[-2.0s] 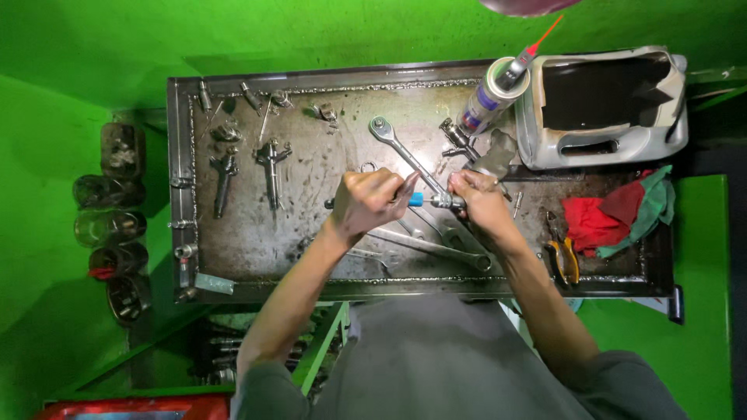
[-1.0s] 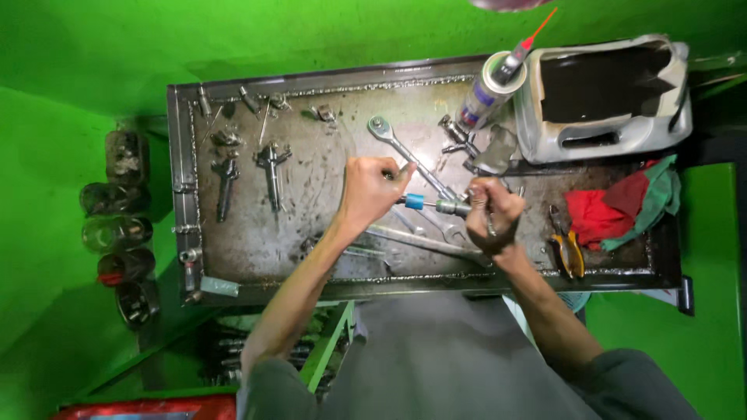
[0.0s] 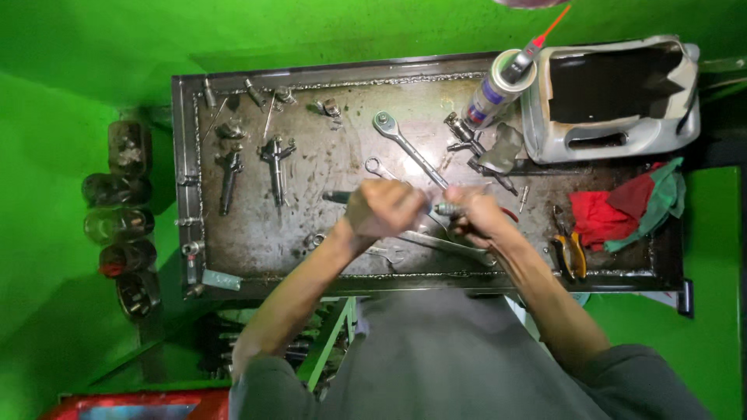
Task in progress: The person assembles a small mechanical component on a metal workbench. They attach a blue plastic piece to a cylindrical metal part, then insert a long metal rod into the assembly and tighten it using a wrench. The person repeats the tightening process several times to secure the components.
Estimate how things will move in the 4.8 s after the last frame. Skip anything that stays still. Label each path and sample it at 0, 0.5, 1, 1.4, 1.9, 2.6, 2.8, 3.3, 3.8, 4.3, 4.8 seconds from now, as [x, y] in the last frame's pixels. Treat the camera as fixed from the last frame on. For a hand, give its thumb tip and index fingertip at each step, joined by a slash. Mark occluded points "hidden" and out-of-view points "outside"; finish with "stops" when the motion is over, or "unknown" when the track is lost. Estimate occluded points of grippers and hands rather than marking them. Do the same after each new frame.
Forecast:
dark metal fuel injector body: [364, 201] [390, 190] [386, 209] [385, 190] [379, 201] [386, 202] [388, 202] [380, 193] [364, 215] [364, 224] [371, 200]
blue cylindrical sleeve: [411, 211] [418, 210] [426, 213] [414, 211] [413, 214] [418, 211] [418, 212] [412, 204] [394, 205] stops
metal T-handle tap wrench: [451, 210] [460, 221] [461, 218] [455, 222] [460, 217] [462, 212] [461, 213] [454, 206] [434, 204] [429, 204] [437, 206]
left hand: [418, 212]/[413, 203] [420, 175]/[403, 193] [419, 192]/[409, 207] [412, 175]/[389, 191] [408, 182]/[392, 202] [416, 181]/[397, 202] [414, 181]/[396, 202] [414, 177]/[395, 191] [395, 183]/[385, 194] [399, 190]/[391, 198] [393, 186]/[383, 196]
right hand: [446, 191]/[451, 203] [467, 235]/[477, 211] [471, 187]/[467, 205] [457, 242]/[465, 222] [481, 188]/[473, 198] [483, 176]/[473, 198] [479, 176]/[471, 198] [457, 189]/[460, 198] [438, 212]/[429, 191] [431, 196]/[425, 191] [443, 187]/[439, 196]

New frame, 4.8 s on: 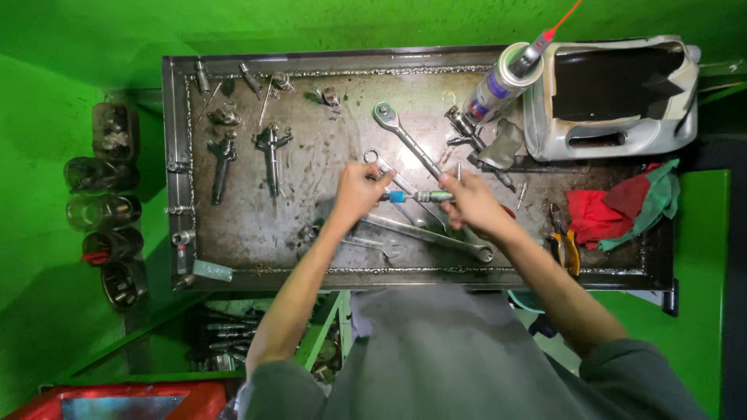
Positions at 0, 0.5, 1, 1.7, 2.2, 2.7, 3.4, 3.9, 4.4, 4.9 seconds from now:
dark metal fuel injector body: [370, 189] [370, 197] [368, 194] [372, 194] [378, 189] [366, 212] [385, 198] [358, 229] [366, 225] [362, 224]
blue cylindrical sleeve: [397, 197] [402, 192] [397, 203] [399, 198] [403, 203] [406, 202] [411, 209] [397, 213] stops
metal T-handle tap wrench: [437, 196] [442, 193] [438, 205] [440, 200] [442, 208] [447, 205] [451, 211] [439, 215] stops
left hand: [393, 174]/[381, 185] [392, 183]/[387, 193] [397, 183]/[377, 192] [399, 184]/[383, 194] [404, 186]/[393, 187] [403, 178]/[394, 184] [414, 190]/[399, 188] [400, 197]/[390, 200] [404, 191]/[394, 189] [407, 194]/[394, 198]
right hand: [443, 176]/[439, 186] [445, 170]/[444, 184] [445, 185]/[441, 179] [446, 180]/[437, 186] [447, 214]/[436, 198] [458, 215]/[442, 197] [442, 217]/[442, 202] [437, 211]/[434, 211] [454, 220]/[438, 208] [451, 229]/[440, 215]

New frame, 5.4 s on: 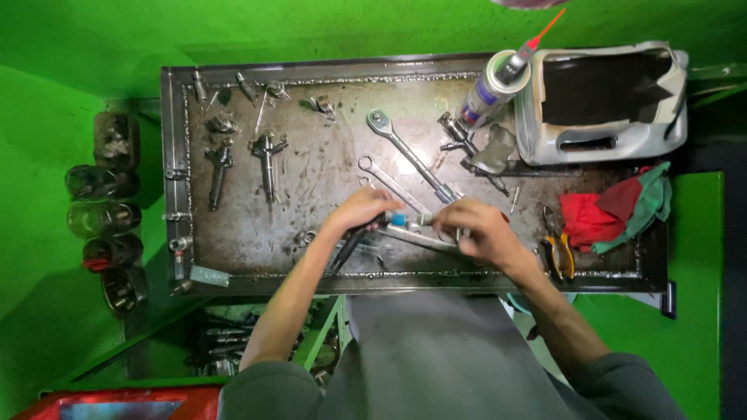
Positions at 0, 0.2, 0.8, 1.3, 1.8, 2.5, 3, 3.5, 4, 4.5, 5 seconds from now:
dark metal fuel injector body: [356, 237] [385, 196] [380, 201] [374, 236] [356, 230] [364, 214] [394, 218] [393, 212] [378, 210] [372, 212] [372, 212]
blue cylindrical sleeve: [398, 219] [407, 210] [407, 213] [415, 220] [396, 209] [392, 200] [401, 198] [410, 196] stops
metal T-handle tap wrench: [438, 222] [449, 215] [450, 217] [456, 221] [454, 212] [475, 195] [472, 180] stops
left hand: [401, 207]/[390, 212] [407, 195]/[398, 190] [408, 198]/[397, 186] [414, 207]/[407, 205] [393, 198]/[388, 199] [383, 192]/[376, 181] [412, 221]/[409, 195] [401, 203]/[398, 224] [391, 178]/[391, 205] [389, 184]/[386, 208] [390, 186]/[384, 208]
right hand: [455, 252]/[435, 224] [448, 205]/[448, 200] [445, 216]/[443, 204] [454, 225]/[450, 217] [448, 218]/[446, 212] [466, 207]/[469, 189] [419, 205]/[436, 227] [430, 184]/[440, 202] [414, 198]/[412, 189] [402, 211]/[406, 185] [410, 212]/[406, 190]

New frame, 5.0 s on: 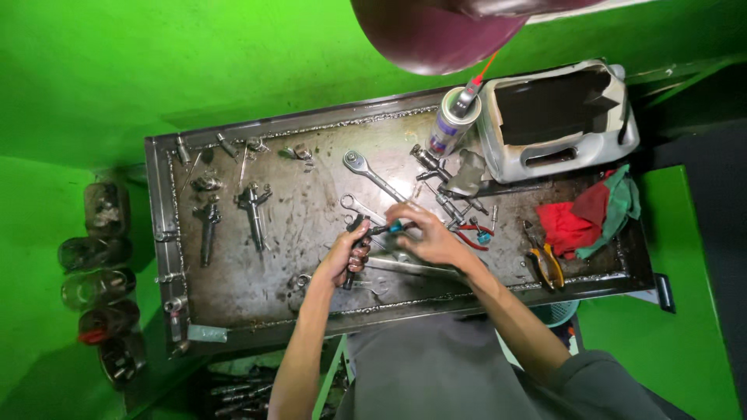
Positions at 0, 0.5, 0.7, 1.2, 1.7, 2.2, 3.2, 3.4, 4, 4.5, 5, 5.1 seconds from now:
dark metal fuel injector body: [356, 247] [359, 247] [361, 236] [334, 228] [311, 247] [305, 255] [372, 218] [365, 217] [355, 221] [360, 228] [366, 233] [366, 234]
blue cylindrical sleeve: [396, 226] [388, 224] [384, 223] [415, 257] stops
puller tool with teal knob: [482, 234] [482, 234] [482, 234] [482, 234] [482, 234] [462, 236] [414, 240] [417, 229] [437, 210] [429, 223] [423, 219] [421, 221]
left hand: [370, 220]/[368, 242] [369, 223]/[368, 244] [374, 216]/[368, 239] [349, 216]/[354, 233] [318, 241]/[310, 248] [312, 252]/[300, 252] [410, 223]/[389, 227] [403, 221]/[384, 229] [385, 224]/[371, 235] [370, 216]/[372, 237] [376, 225]/[374, 243] [381, 223]/[380, 242]
right hand: [392, 243]/[384, 223] [388, 237]/[387, 223] [378, 237]/[379, 215] [385, 230]/[385, 201] [418, 237]/[420, 225] [465, 225]/[465, 212] [406, 232]/[404, 209] [407, 230]/[407, 212] [425, 217]/[441, 203] [422, 233]/[437, 209] [417, 207]/[426, 202] [427, 204]/[419, 207]

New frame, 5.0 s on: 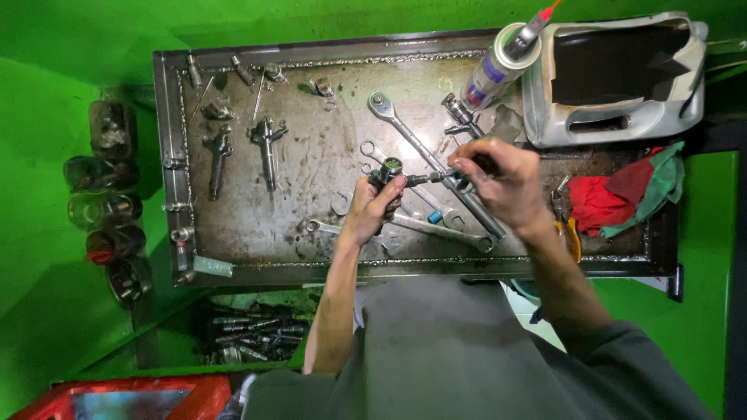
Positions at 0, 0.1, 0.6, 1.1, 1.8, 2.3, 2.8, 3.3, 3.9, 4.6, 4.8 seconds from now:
dark metal fuel injector body: [386, 186] [387, 186] [383, 184] [375, 183] [381, 189] [387, 183] [402, 192] [399, 191] [401, 195] stops
left hand: [399, 179]/[393, 197] [405, 177]/[400, 197] [397, 169]/[397, 193] [388, 170]/[389, 193] [414, 187]/[411, 179] [423, 191]/[418, 175] [409, 206]/[433, 178] [431, 198]/[434, 175] [438, 196]/[434, 186] [432, 196]/[432, 188] [430, 198]/[430, 190]
right hand: [449, 162]/[460, 158] [462, 159]/[451, 162] [449, 155]/[455, 147] [434, 181]/[439, 152] [452, 173]/[452, 153] [441, 179]/[446, 155] [465, 179]/[463, 159] [460, 178]/[456, 157] [457, 176]/[453, 152] [457, 187]/[454, 156] [454, 185]/[459, 166]

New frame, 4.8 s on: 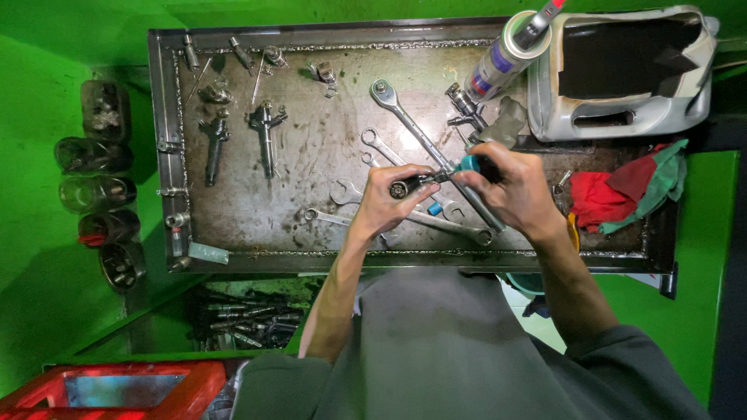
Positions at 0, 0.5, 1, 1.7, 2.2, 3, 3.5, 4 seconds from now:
dark metal fuel injector body: [403, 187] [409, 186] [409, 187] [406, 189] [408, 190] [411, 189] [419, 184] [409, 181]
puller tool with teal knob: [467, 166] [476, 167] [477, 170] [470, 174] [471, 171] [472, 177] [464, 166] [446, 160]
left hand: [434, 186]/[435, 178] [443, 186]/[442, 178] [442, 189]/[443, 178] [437, 194]/[438, 184] [441, 192]/[442, 181] [446, 196]/[444, 182] [441, 188]/[439, 176] [428, 186]/[425, 172]
right hand: [460, 173]/[466, 154] [472, 177]/[472, 156] [475, 180]/[490, 165] [468, 187]/[471, 167] [469, 177]/[480, 170] [469, 175]/[471, 172] [466, 150]/[471, 179] [444, 140]/[457, 172]

